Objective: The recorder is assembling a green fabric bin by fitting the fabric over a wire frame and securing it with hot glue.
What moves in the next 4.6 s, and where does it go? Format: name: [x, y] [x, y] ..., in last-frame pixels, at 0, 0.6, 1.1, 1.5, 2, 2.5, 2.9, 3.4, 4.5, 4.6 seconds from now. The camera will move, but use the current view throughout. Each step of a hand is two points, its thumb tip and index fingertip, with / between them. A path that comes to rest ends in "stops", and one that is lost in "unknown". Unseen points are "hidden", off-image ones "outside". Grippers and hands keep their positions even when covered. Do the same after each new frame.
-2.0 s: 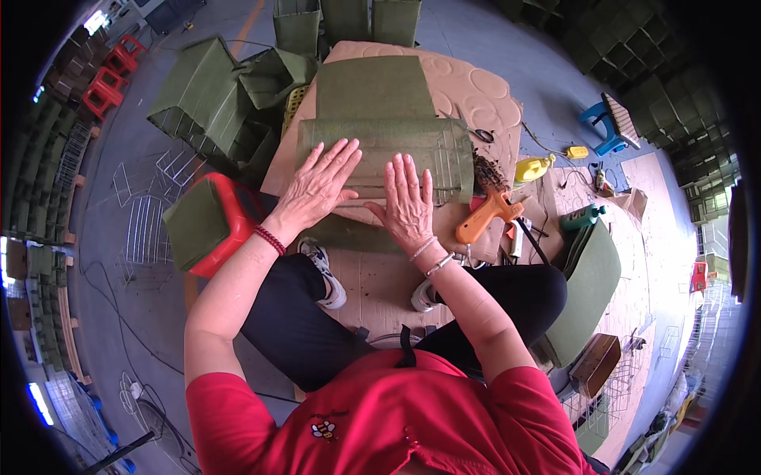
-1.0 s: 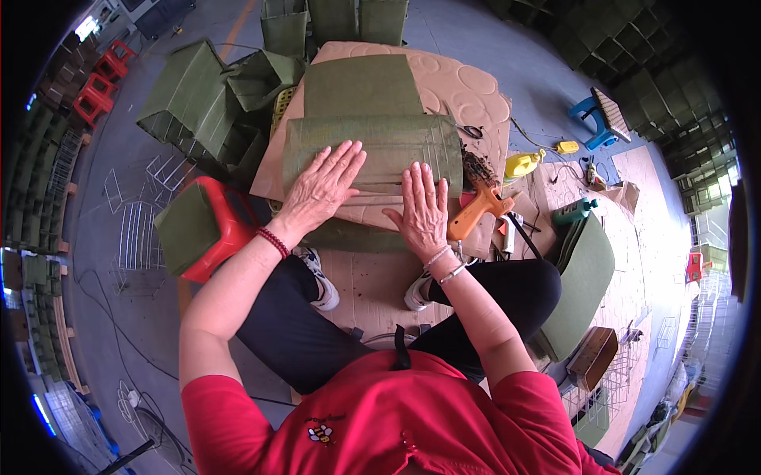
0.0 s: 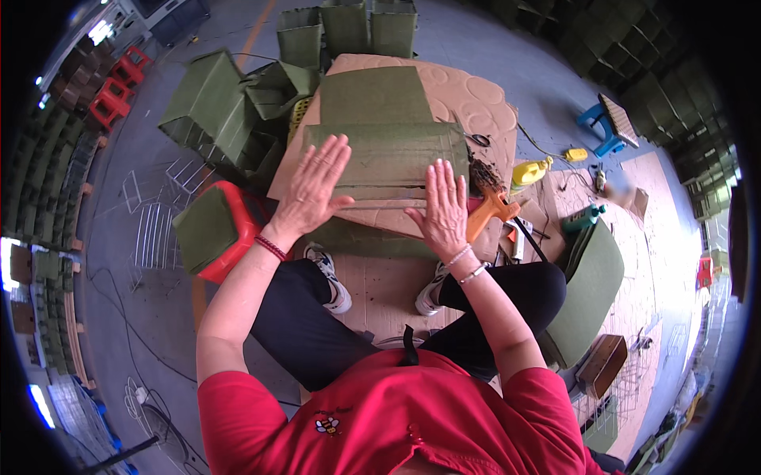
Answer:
green fabric sheet: [383, 150] [380, 149] [382, 125] [383, 121] [344, 147] [348, 146] [361, 149] [357, 172] [366, 160] [372, 160]
wire frame: [388, 173] [385, 173] [386, 150] [384, 145] [359, 152] [357, 138] [372, 138] stops
left hand: [355, 201]/[345, 146] [305, 132]/[304, 121] [298, 161]/[326, 127] [319, 153]/[329, 134] [314, 109]/[304, 94] [304, 114]/[301, 120] [299, 154]/[303, 156] [297, 191]/[310, 192] [302, 161]/[292, 173] [307, 159]/[301, 169]

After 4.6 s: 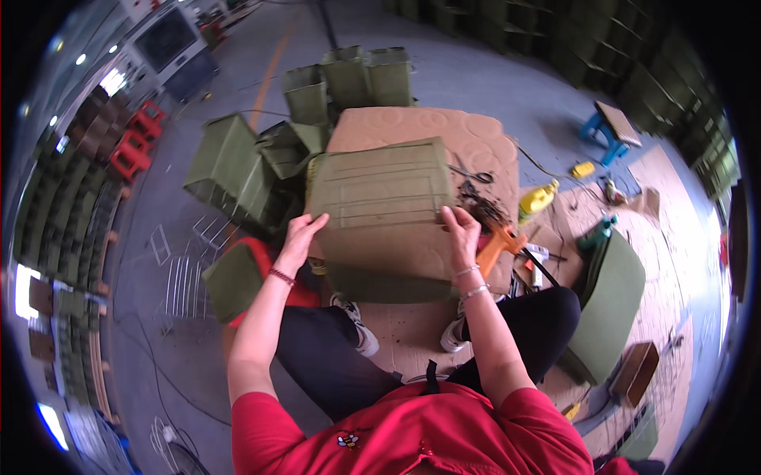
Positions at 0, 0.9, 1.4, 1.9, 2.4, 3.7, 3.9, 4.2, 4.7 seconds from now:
green fabric sheet: [383, 211] [383, 211] [380, 217] [382, 211] [383, 220] [385, 235] stops
wire frame: [383, 192] [385, 190] [380, 194] [384, 190] [381, 203] [385, 235] stops
left hand: [323, 215]/[319, 225] [324, 216]/[326, 222] [329, 219]/[310, 231] [330, 216]/[313, 231] [317, 197]/[309, 212] [329, 263]/[327, 264] [329, 263]/[328, 257] [328, 266]/[327, 262] [329, 266]/[324, 270]
right hand: [441, 210]/[438, 217] [445, 209]/[442, 212] [443, 206]/[442, 209] [442, 207]/[444, 210] [438, 185]/[442, 188] [442, 249]/[447, 249] stops

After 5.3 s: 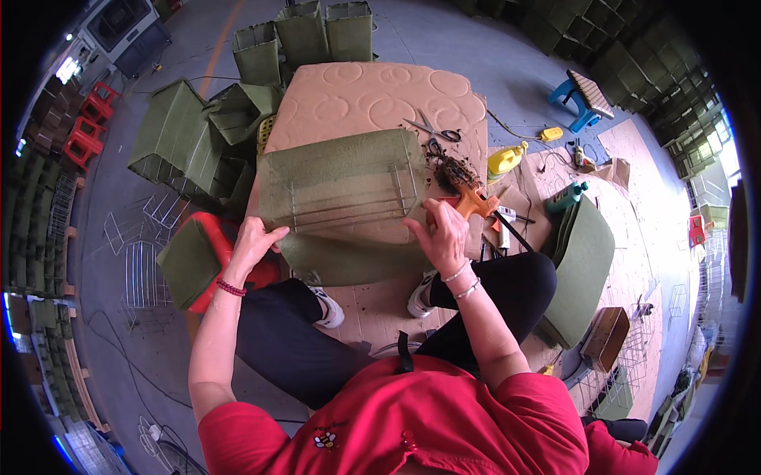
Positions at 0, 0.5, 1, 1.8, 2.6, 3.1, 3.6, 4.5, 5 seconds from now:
green fabric sheet: [345, 199] [347, 197] [347, 199] [344, 198] [347, 190] [342, 165] stops
wire frame: [345, 197] [347, 197] [349, 195] [346, 201] [347, 190] [342, 165] stops
left hand: [287, 230]/[276, 241] [287, 229]/[280, 236] [287, 229]/[280, 235] [288, 231]/[280, 236] [284, 221]/[268, 229] [281, 167]/[268, 173] [286, 195]/[280, 196] [280, 194]/[277, 191] [283, 195]/[268, 206]
right hand: [405, 221]/[428, 208] [391, 222]/[402, 206] [462, 184]/[463, 183] [407, 212]/[416, 213] [406, 203]/[410, 198] [404, 155]/[414, 157] [408, 168]/[420, 171] [405, 170]/[410, 173] [404, 172]/[407, 170]

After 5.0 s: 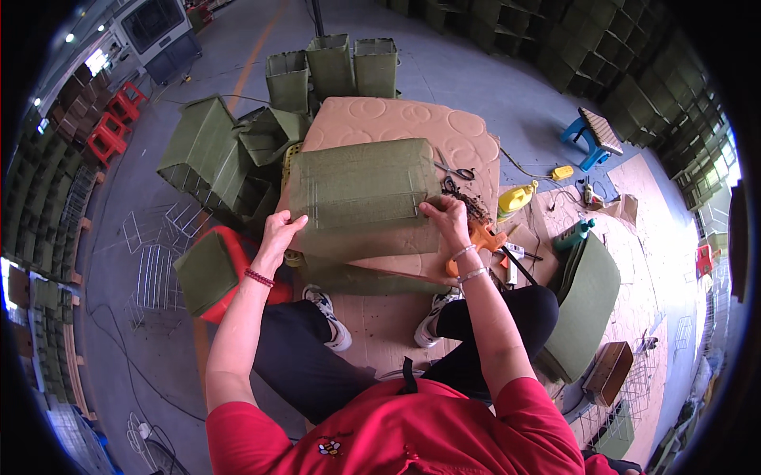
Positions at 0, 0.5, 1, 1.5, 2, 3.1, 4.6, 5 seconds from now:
wire frame: [363, 196] [365, 196] [361, 193] [363, 203] [369, 211] stops
left hand: [308, 218]/[292, 227] [311, 224]/[303, 229] [310, 220]/[293, 225] [306, 192]/[285, 199] [306, 213]/[292, 208] [322, 238]/[324, 228] [320, 244]/[321, 231] [322, 245]/[326, 229]
right hand: [422, 206]/[425, 205] [421, 211]/[430, 212] [416, 208]/[423, 204] [421, 177]/[428, 179] [419, 180]/[423, 184] [419, 182]/[428, 158] [363, 275]/[348, 252] [356, 262]/[347, 240]

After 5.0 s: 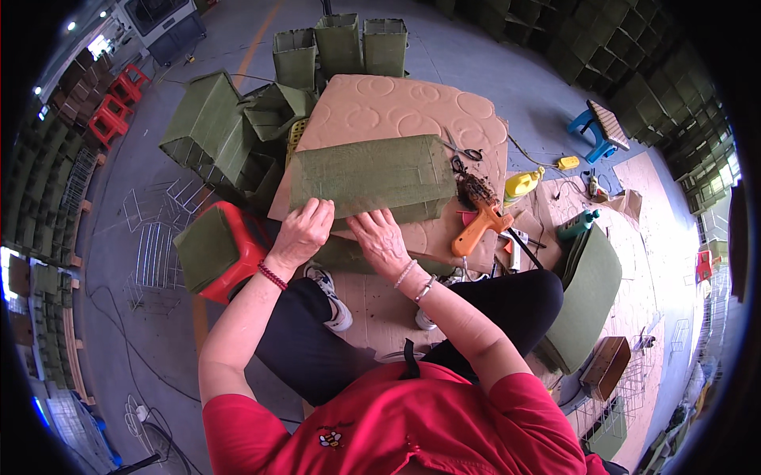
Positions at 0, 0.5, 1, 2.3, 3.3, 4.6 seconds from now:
left hand: [323, 220]/[328, 203] [325, 225]/[329, 213] [323, 223]/[327, 211] [323, 226]/[324, 221] stops
right hand: [358, 238]/[349, 215] [369, 224]/[378, 212] [433, 194]/[426, 203] [431, 205]/[438, 219] [432, 209]/[427, 219] [430, 202]/[427, 214]

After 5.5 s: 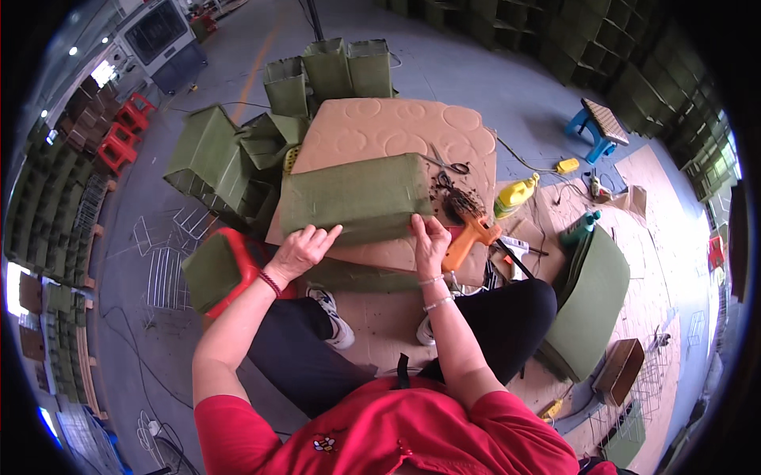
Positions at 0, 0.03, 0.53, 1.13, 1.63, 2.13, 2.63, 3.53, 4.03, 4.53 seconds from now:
green fabric sheet: [356, 197] [357, 198] [360, 202] [361, 197] [359, 197] [359, 194] [356, 187] [356, 190] [356, 184] [353, 180]
wire frame: [356, 199] [357, 201] [360, 205] [361, 200] [361, 199] [361, 197] [359, 190] [379, 185] [376, 179] [376, 177]
orange hot glue gun: [473, 229] [473, 229] [473, 229] [473, 229] [473, 229] [473, 229] [473, 229] [501, 227] [414, 260] [396, 257]
left hand: [321, 244]/[341, 227] [320, 244]/[341, 227] [323, 245]/[343, 227] [328, 241]/[340, 220] [391, 223]/[393, 181] [383, 225]/[389, 184] [378, 215]/[392, 179] [361, 178]/[368, 172] [343, 163]/[354, 162] [340, 161]/[348, 159]
right hand: [418, 218]/[418, 230] [417, 218]/[417, 230] [418, 218]/[416, 229] [420, 216]/[418, 225] [414, 219]/[411, 228] [412, 225]/[429, 215] [408, 207]/[416, 204] [476, 242]/[489, 233] [402, 277]/[400, 258] [381, 271]/[382, 258]

